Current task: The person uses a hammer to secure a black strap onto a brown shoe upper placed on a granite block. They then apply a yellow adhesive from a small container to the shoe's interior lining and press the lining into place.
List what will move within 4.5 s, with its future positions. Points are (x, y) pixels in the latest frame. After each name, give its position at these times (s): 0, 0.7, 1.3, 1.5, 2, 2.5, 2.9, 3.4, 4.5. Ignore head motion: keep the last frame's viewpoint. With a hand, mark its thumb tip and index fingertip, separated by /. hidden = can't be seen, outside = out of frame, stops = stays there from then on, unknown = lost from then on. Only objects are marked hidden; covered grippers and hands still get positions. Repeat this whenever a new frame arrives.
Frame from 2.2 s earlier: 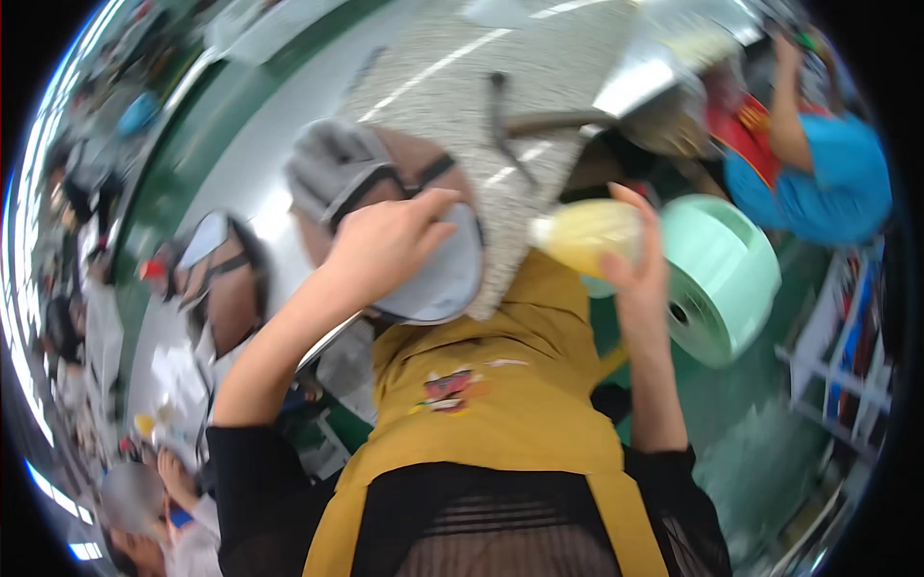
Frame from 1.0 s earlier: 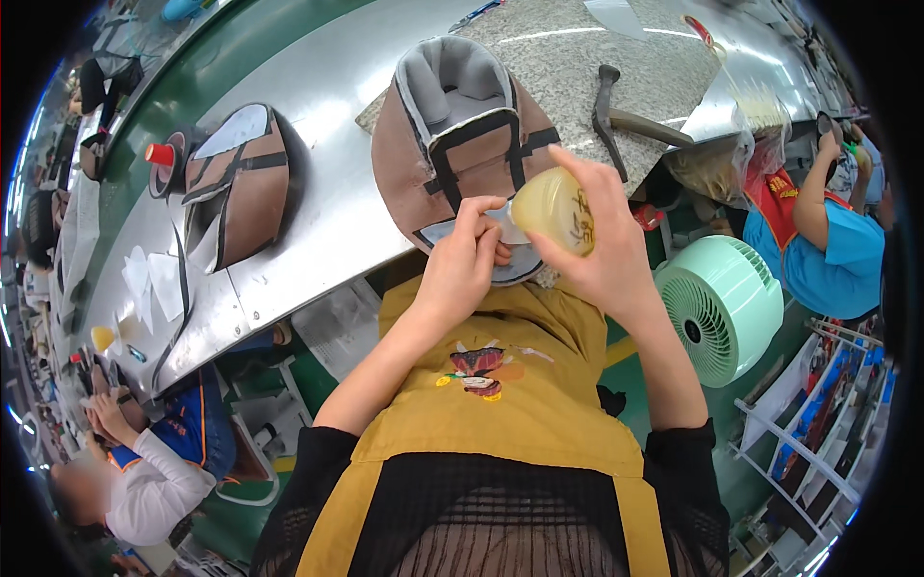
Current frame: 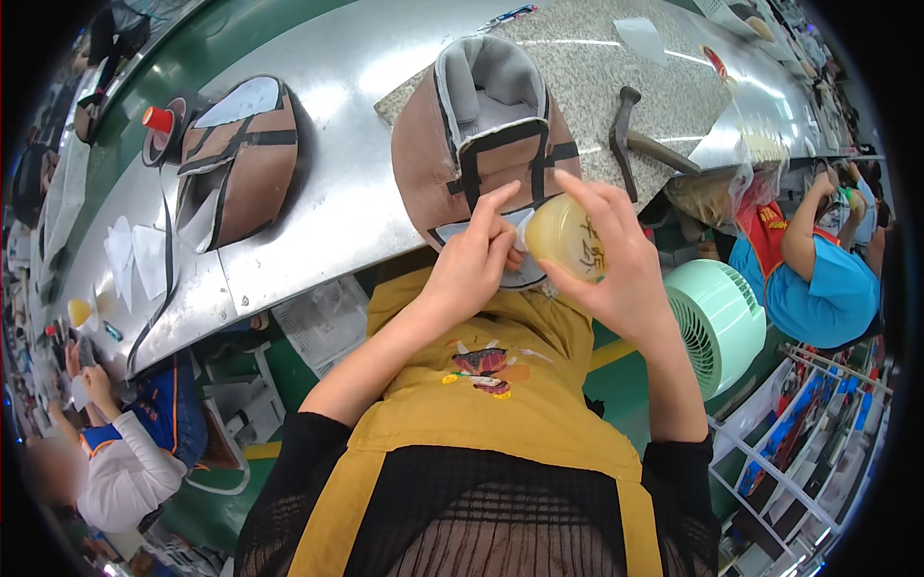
yellow glue bottle: (566, 238) (589, 219) (588, 210) (631, 196) (676, 33) (646, 26) (663, 32) stops
left hand: (507, 237)/(514, 189) (506, 235)/(509, 186) (505, 230)/(504, 192) (504, 231)/(504, 195) (501, 239)/(502, 205) (503, 245)/(503, 209) (517, 241)/(513, 200) (532, 252)/(528, 204) (526, 274)/(550, 234)
right hand: (555, 261)/(567, 174) (581, 242)/(600, 160) (575, 230)/(594, 158) (623, 211)/(652, 147) (663, 28)/(691, 14) (629, 21)/outside (656, 87)/(658, 60) (552, 243)/(567, 228) (568, 203)/(581, 193)

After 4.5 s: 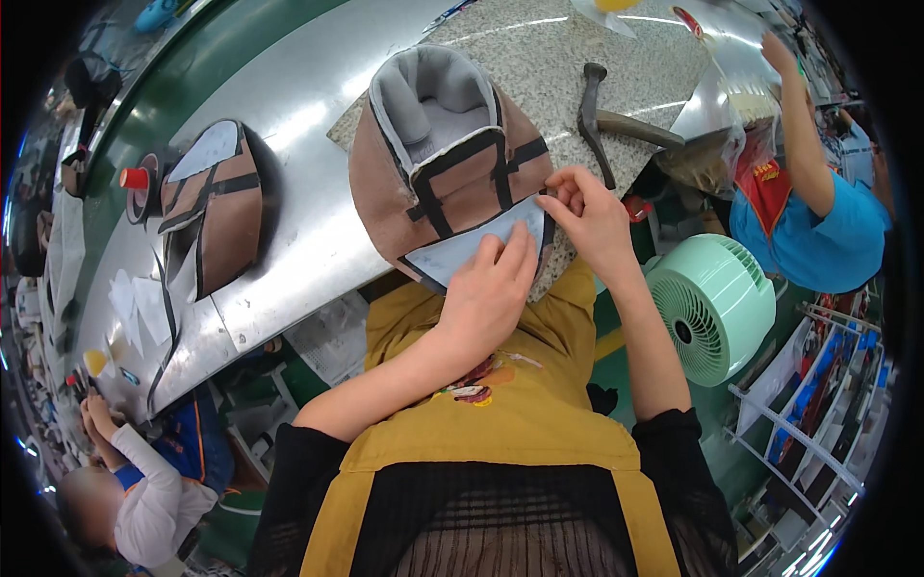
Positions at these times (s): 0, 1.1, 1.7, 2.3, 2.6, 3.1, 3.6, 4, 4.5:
brown shoe upper with gray lining: (452, 166) (455, 174) (460, 177) (451, 172) (476, 166) (466, 160) stops
left hand: (507, 280)/(526, 236) (496, 224)/(519, 196) (463, 245)/(508, 216) (461, 248)/(504, 221) (475, 209)/(530, 180) (417, 147)/(425, 123) (423, 155)/(432, 142) stops
right hand: (542, 200)/(556, 186) (548, 219)/(557, 199) (551, 273)/(543, 254) (585, 274)/(571, 247) (611, 390)/(605, 378) (562, 210)/(539, 179) (550, 217)/(527, 197) (554, 211)/(530, 191) (537, 223)/(514, 209)

